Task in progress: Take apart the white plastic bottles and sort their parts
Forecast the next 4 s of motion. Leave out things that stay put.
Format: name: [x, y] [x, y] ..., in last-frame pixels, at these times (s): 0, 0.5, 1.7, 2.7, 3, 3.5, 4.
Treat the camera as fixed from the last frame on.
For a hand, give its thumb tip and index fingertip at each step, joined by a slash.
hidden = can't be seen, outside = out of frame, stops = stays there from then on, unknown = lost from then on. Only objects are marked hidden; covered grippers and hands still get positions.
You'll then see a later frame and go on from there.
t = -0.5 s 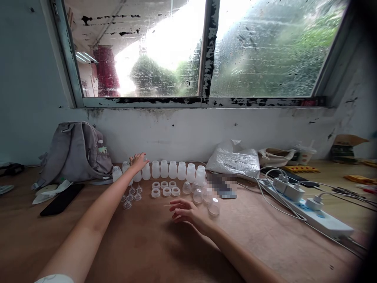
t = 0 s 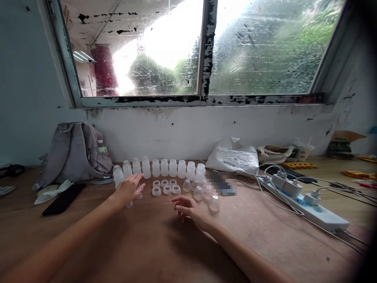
clear silicone bottle nipple: [128, 204] [131, 199] [169, 201] [171, 202] [168, 203] stops
white plastic screw ring: [176, 189] [174, 193] [173, 194] [175, 193] [177, 191] [176, 191] [168, 202]
left hand: [143, 183]/[144, 177] [136, 199]/[135, 200] [168, 207]/[171, 203] [168, 204]/[172, 199] [169, 206]/[168, 201] [168, 207]/[170, 202] [162, 202]/[166, 194]
right hand: [177, 208]/[173, 202] [178, 196]/[176, 193] [174, 200]/[175, 199] [176, 198]/[175, 190] [177, 195]/[176, 186] [176, 196]/[174, 186] [172, 208]/[167, 196]

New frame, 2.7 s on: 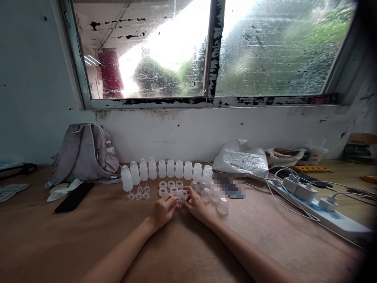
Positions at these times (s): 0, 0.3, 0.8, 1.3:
white plastic screw ring: [183, 194] [185, 192] [183, 192] [176, 202]
left hand: [176, 205]/[180, 200] [177, 207]/[176, 202] [176, 208]/[178, 203] [169, 202]/[174, 194]
right hand: [184, 199]/[182, 190] [185, 196]/[183, 187] [184, 197]/[182, 187] [180, 209]/[175, 197]

